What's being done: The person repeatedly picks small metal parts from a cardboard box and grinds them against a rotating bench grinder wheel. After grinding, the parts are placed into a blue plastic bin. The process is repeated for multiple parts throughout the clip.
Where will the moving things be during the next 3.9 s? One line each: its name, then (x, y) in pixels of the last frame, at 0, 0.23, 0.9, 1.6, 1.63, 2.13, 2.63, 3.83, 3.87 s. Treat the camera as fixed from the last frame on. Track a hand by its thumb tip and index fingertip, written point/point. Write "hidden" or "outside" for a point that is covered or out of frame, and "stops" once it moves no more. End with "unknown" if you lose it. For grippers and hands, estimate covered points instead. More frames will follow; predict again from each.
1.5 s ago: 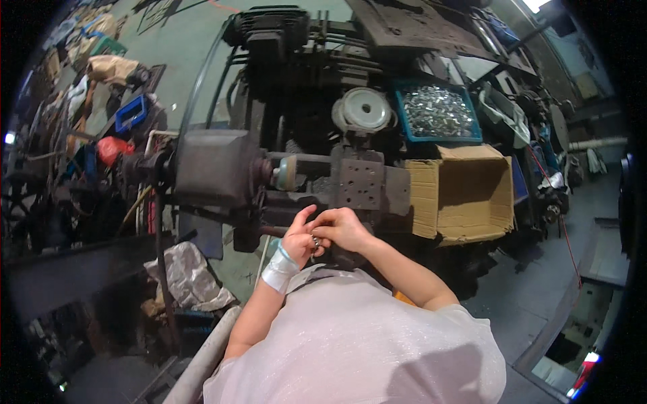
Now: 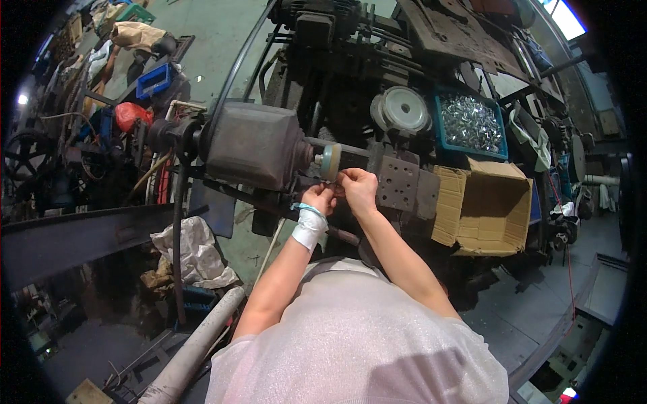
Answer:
small shiny metal part: (335, 184) (337, 189) (335, 184) (323, 214) (322, 215) hidden hidden hidden hidden
small shiny metal part: hidden hidden hidden (357, 198) (360, 202) (333, 205) (335, 187) stops
left hand: (332, 187)/(334, 190) (330, 190)/(334, 197) (333, 189)/(334, 192) (320, 198)/(326, 194) (319, 199)/(324, 194) (327, 204)/(333, 202) (335, 190)/(338, 195) stops
right hand: (339, 174)/(338, 175) (345, 180)/(343, 179) (341, 177)/(340, 178) (356, 187)/(354, 185) (355, 192)/(353, 189) (341, 203)/(340, 198) (340, 178)/(340, 179) (343, 184)/(342, 183) (343, 183)/(342, 182)

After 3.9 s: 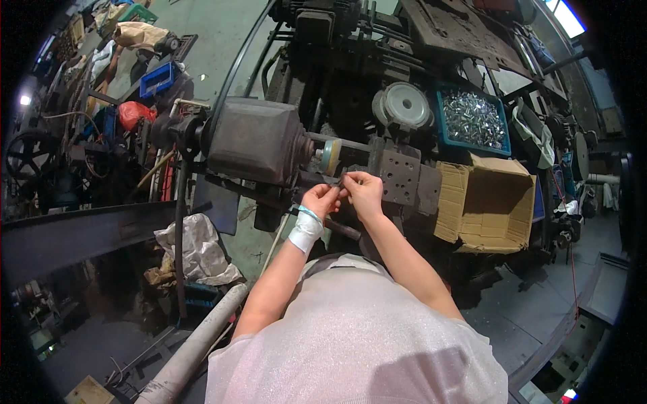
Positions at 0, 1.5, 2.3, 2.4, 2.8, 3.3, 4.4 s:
open cardboard box: (487, 204) (487, 204) (487, 204) (487, 204) (487, 204) (502, 217) (542, 199)
small shiny metal part: (340, 184) (450, 183) hidden hidden hidden hidden hidden
left hand: (335, 188)/(337, 191) (354, 217)/(359, 218) (255, 226)/(249, 224) (252, 227)/(247, 223) (247, 222)/(240, 216) (268, 251)/(262, 245) (309, 281)/(306, 279)
right hand: (344, 178)/(343, 177) (455, 178)/(451, 176) (523, 227)/(520, 224) (521, 247)/(519, 245) (484, 243)/(479, 250) (498, 256)/(498, 251) (518, 216)/(525, 212)

